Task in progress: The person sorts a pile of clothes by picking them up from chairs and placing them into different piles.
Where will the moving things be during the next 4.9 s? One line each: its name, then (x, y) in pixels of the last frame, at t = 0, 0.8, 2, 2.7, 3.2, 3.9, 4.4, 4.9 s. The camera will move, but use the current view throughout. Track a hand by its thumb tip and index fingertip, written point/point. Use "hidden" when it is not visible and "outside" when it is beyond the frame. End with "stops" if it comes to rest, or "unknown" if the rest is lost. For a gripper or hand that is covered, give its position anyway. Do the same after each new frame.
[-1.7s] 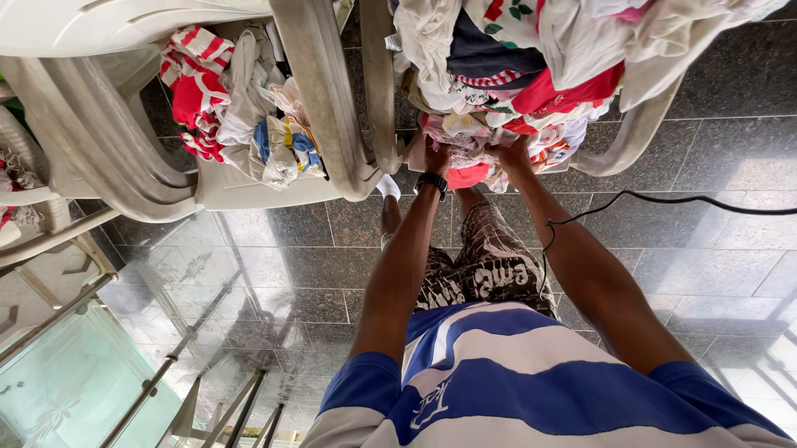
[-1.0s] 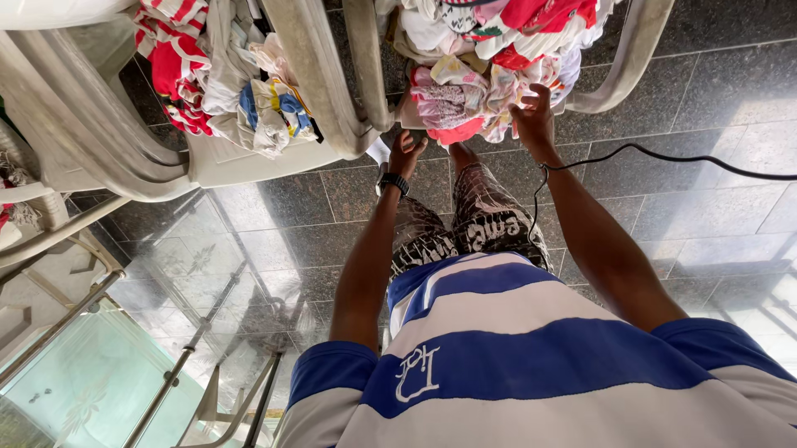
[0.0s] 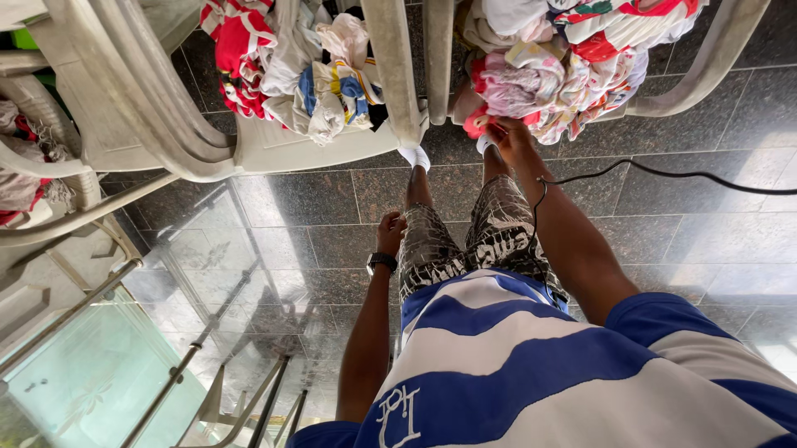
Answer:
white garment with yellow and blue print: (336, 97) (336, 97) (336, 97) (336, 97) (336, 97) (336, 97) (332, 114) (301, 170)
bundle of red-striped, white and grey clothes: (268, 56) (268, 56) (268, 56) (268, 56) (268, 56) (268, 56) (267, 58) (248, 118)
left hand: (404, 212)/(401, 206) (402, 225)/(398, 205) outside (217, 212)/(216, 207) (186, 164)/(173, 149) (230, 111)/(174, 71) (272, 83)/(218, 27) (202, 163)/(195, 136)
right hand: (497, 112)/(495, 111) (479, 180)/(475, 165) (497, 247)/(492, 242) (342, 184)/(340, 167) (301, 182)/(336, 151) (305, 124)/(348, 92) (320, 122)/(335, 79) (286, 178)/(282, 142)

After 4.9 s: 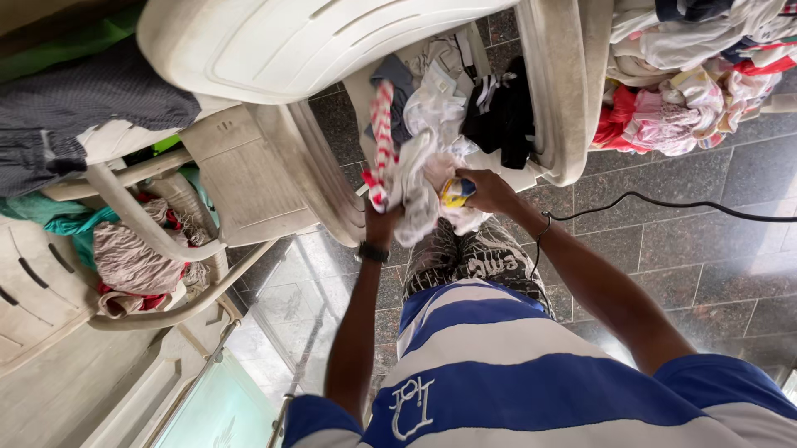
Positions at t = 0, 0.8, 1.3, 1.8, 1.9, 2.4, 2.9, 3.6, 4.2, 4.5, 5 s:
white garment with yellow and blue print: (457, 195) (441, 142) (462, 157) (461, 156) (459, 156) (459, 157) (502, 232) (688, 316) (759, 380) (775, 406) outside
bundle of red-striped, white and grey clothes: (406, 162) (411, 181) (422, 163) (422, 166) (418, 167) (416, 167) (434, 231) (533, 233) (595, 251) (613, 260) (616, 272)
left hand: (403, 203)/(392, 182) (414, 223)/(403, 196) (413, 173)/(390, 128) (422, 178)/(405, 128) (425, 179)/(408, 137) (422, 182)/(406, 153) (445, 264)/(452, 246) (562, 308)/(572, 288) (629, 326)/(644, 305) (649, 329)/(668, 312) (655, 347)/(658, 324)
right hand: (469, 201)/(458, 171) (453, 147)/(453, 121) (471, 168)/(475, 140) (459, 160)/(469, 136) (456, 157)/(466, 132) (459, 164)/(472, 135) (502, 254)/(503, 226) (677, 343)/(693, 307) (741, 398)/(770, 374) (760, 423)/(784, 403) outside

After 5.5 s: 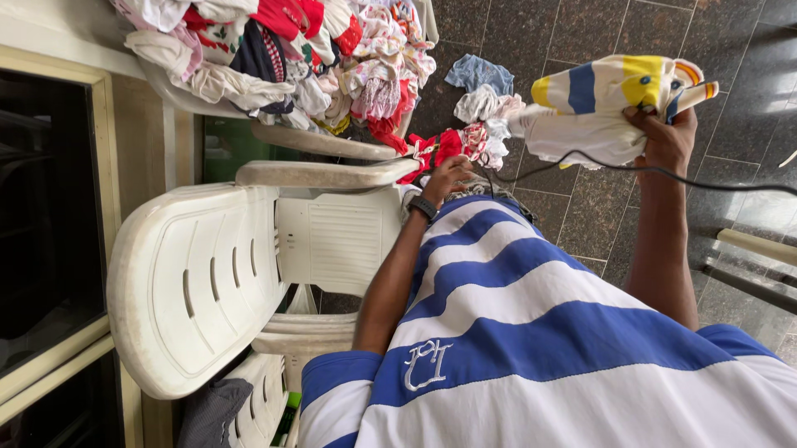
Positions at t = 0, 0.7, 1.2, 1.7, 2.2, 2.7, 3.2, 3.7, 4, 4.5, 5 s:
white garment with yellow and blue print: (606, 106) (603, 95) (577, 51) (434, 19) (372, 33) (361, 46) (369, 70) stops
left hand: (464, 165)/(465, 159) (396, 179)/(402, 174) (416, 160)/(423, 156) (409, 82)/(399, 71) (386, 76)/(372, 86) (421, 91)/(416, 94) (411, 77)/(405, 81) (437, 134)/(433, 134) (451, 189)/(445, 187) (467, 240)/(465, 238) (464, 200)/(462, 200)
right hand: (629, 110)/(654, 82) (619, 87)/(646, 63) (589, 52)/(608, 19) (462, 24)/(444, 7) (383, 21)/outside (372, 34)/outside (399, 20)/outside (479, 31)/(475, 28) (525, 87)/(523, 81) (600, 156)/(599, 155) (606, 185)/(606, 183)

